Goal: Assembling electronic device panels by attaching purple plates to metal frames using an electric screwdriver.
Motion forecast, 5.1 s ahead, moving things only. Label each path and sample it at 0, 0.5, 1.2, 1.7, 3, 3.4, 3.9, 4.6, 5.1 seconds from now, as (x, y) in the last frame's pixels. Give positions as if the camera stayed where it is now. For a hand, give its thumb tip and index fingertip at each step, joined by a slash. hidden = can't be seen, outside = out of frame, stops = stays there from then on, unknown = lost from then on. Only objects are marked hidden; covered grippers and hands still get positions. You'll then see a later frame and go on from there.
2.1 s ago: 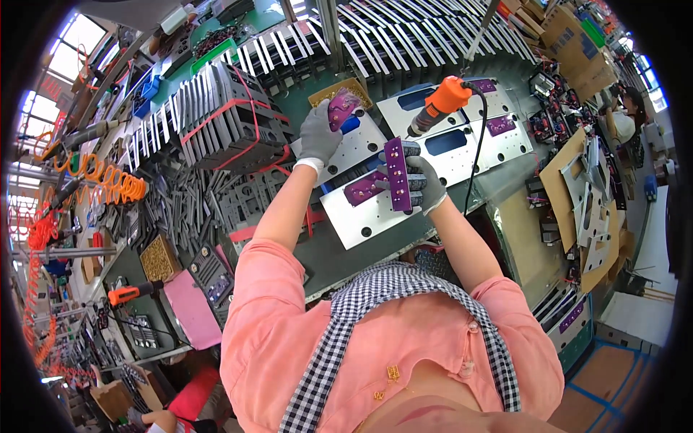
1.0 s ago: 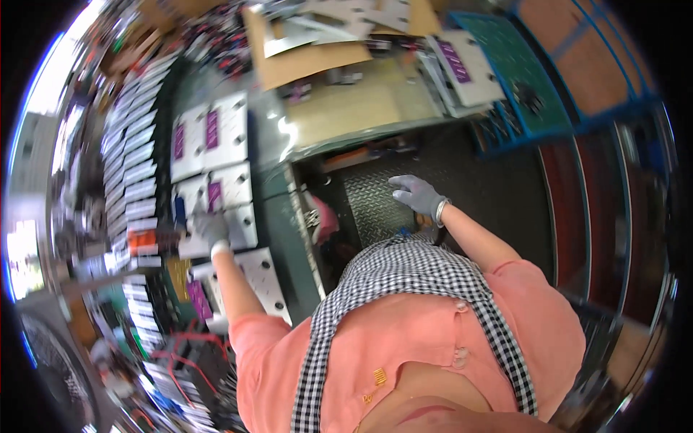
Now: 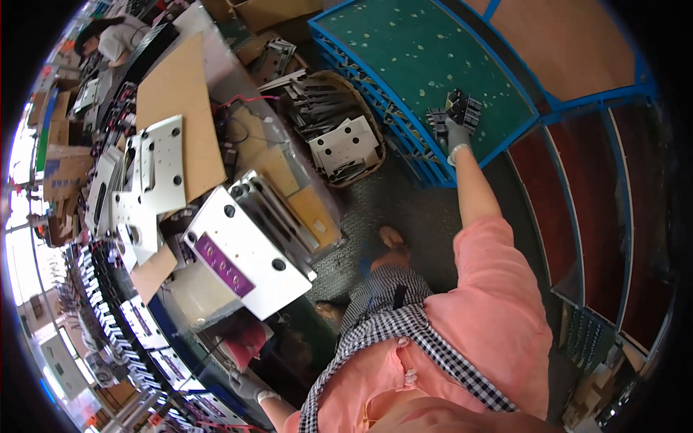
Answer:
orange electric screwdriver: (159, 417) (159, 417) (159, 417) (159, 417) (159, 417) (159, 417) (168, 420) (166, 414) outside
purple circuit board: (440, 121) (212, 353) (169, 369) (159, 372) (162, 375) (162, 375) (162, 375) (162, 375) hidden
left hand: (231, 373)/(232, 371) (245, 367)/(219, 352) (202, 406)/(200, 406) (169, 372)/(157, 374) (212, 405)/(201, 405) (210, 403)/(198, 402) (186, 381)/(185, 383) (180, 406)/(178, 404) (199, 429)/(197, 425)
right hand: (447, 116)/(442, 122) (237, 361)/(224, 340) (155, 349)/(155, 344) (159, 347)/(159, 344) (188, 390)/(186, 387) (196, 382)/(190, 378) (172, 415)/(163, 402) (185, 411)/(173, 407) outside

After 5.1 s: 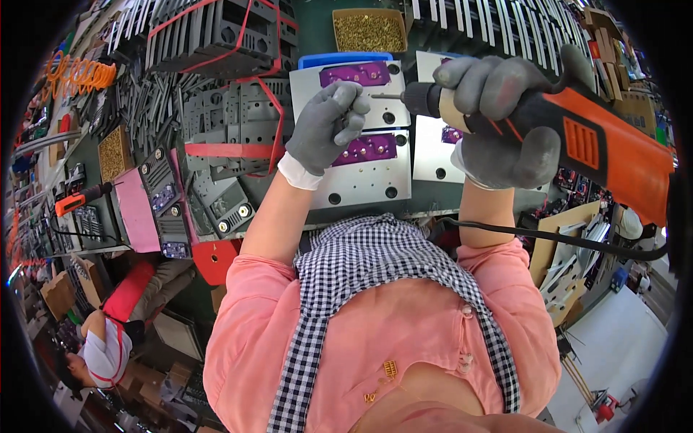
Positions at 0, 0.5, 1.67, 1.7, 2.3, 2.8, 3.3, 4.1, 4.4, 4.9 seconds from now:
orange electric screwdriver: (563, 135) (485, 116) (431, 15) (431, 17) (432, 21) (430, 25) (415, 24) (372, 25) (341, 40) (298, 42)
left hand: (341, 84)/(357, 89) (319, 84)/(345, 101) (372, 78)/(375, 72) (372, 80)/(375, 74) (374, 78)/(375, 76) (374, 79)/(375, 75) (375, 79)/(375, 78) (310, 85)/(329, 97) (298, 89)/(322, 95) (283, 89)/(310, 112)
right hand: (549, 138)/(540, 58) (510, 153)/(444, 93) (427, 43)/(443, 15) (427, 44)/(442, 17) (419, 50)/(442, 27) (422, 51)/(444, 28) (400, 56)/(413, 48) (417, 44)/(412, 25) (410, 62)/(387, 61) (385, 52)/(359, 58)

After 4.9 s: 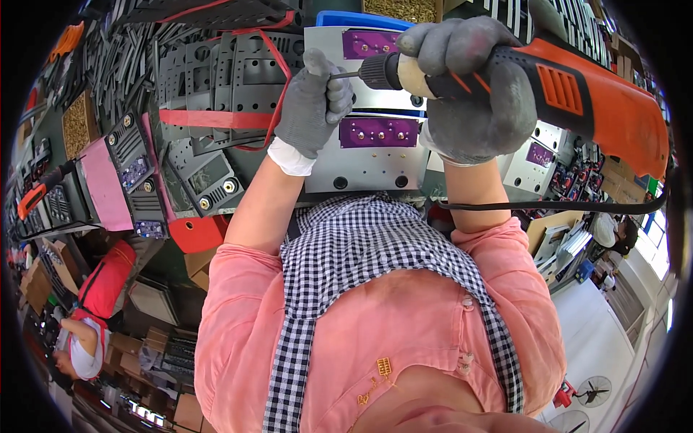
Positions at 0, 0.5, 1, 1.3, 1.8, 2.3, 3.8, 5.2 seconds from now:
orange electric screwdriver: (541, 91) outside outside outside (534, 147) (535, 206) (516, 178) (498, 263)
left hand: (308, 53)/(334, 85) (323, 89)/(335, 80) (317, 83)/(323, 88) (317, 78)/(328, 85) (325, 74)/(349, 99) (369, 105)/(382, 129) (359, 147)/(365, 140) (357, 151)/(374, 159)
right hand: (512, 78)/(469, 64) outside outside outside (499, 144)/(462, 119) (521, 202)/(489, 178) (475, 158)/(506, 133) (473, 258)/(466, 222)

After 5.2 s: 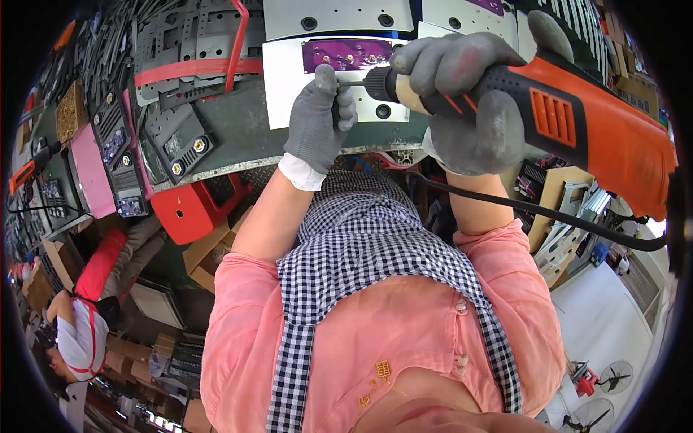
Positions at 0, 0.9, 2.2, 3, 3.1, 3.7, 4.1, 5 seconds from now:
orange electric screwdriver: (536, 111) outside (582, 7) (609, 132) (604, 130) (589, 129) (614, 134) (571, 70)
left hand: (321, 69)/(347, 84) (281, 89)/(295, 77) (326, 6)/(350, 33) (479, 62)/(481, 75) (473, 75)/(478, 79) (469, 76)/(468, 78) (478, 60)/(478, 74) (450, 72)/(459, 72)
right hand: (491, 109)/(456, 51) outside outside (590, 109)/(586, 92) (585, 104)/(606, 101) (562, 94)/(587, 96) (601, 121)/(588, 103) (532, 38)/(561, 27)

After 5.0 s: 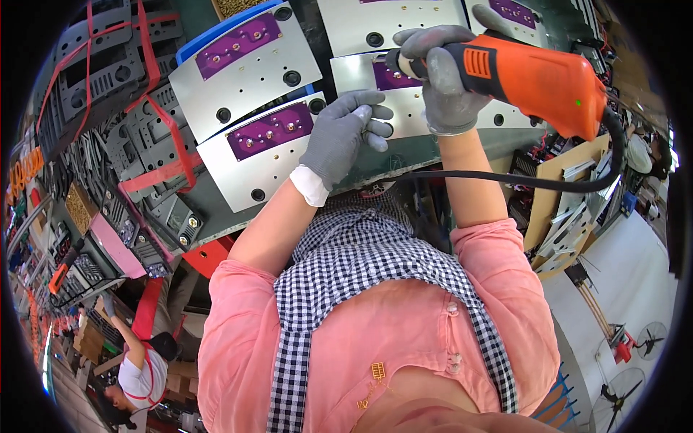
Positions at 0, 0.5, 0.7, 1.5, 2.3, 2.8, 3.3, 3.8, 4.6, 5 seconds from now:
orange electric screwdriver: (500, 71) (493, 101) (505, 103) (551, 90) (627, 68) (603, 24) outside outside hidden hidden
left hand: (367, 109)/(381, 100) (358, 101)/(361, 100) (356, 100)/(359, 104) (345, 63)/(356, 72) (392, 14)/(399, 46) (411, 14)/(419, 19) (403, 37)/(411, 34) (393, 12)/(401, 23) outside/(384, 18) outside/(375, 13)
right hand: (427, 49)/(473, 4) (419, 74)/(481, 25) (426, 74)/(487, 22) (511, 65)/outside (603, 60)/(560, 22) outside unknown

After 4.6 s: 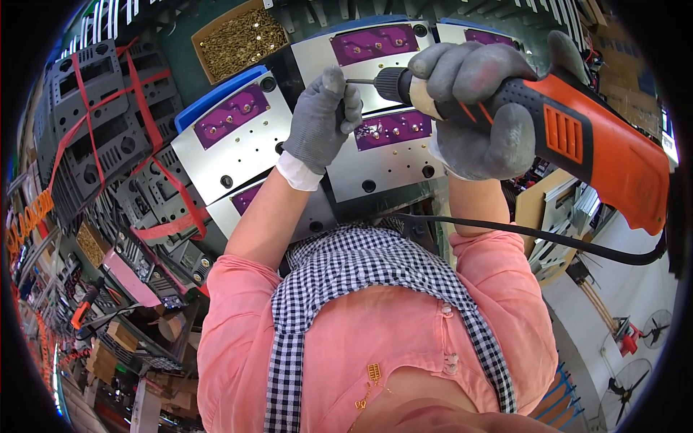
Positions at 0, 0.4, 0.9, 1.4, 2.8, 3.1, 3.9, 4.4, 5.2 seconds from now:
orange electric screwdriver: (547, 128) (516, 83) outside outside (612, 230) (610, 209) (580, 152) (580, 150) (580, 161)
left hand: (326, 69)/(351, 88) (318, 59)/(343, 80) (251, 47)/(233, 44) (204, 29)/(219, 32) (496, 115)/(489, 134) (505, 139)/(500, 158) (478, 138)/(476, 140) stops
right hand: (506, 132)/(474, 93) (463, 81)/(425, 59) outside outside (607, 221)/(610, 195) (609, 190)/(621, 174) (555, 127)/(579, 128) (556, 124)/(585, 125) (562, 133)/(567, 132)

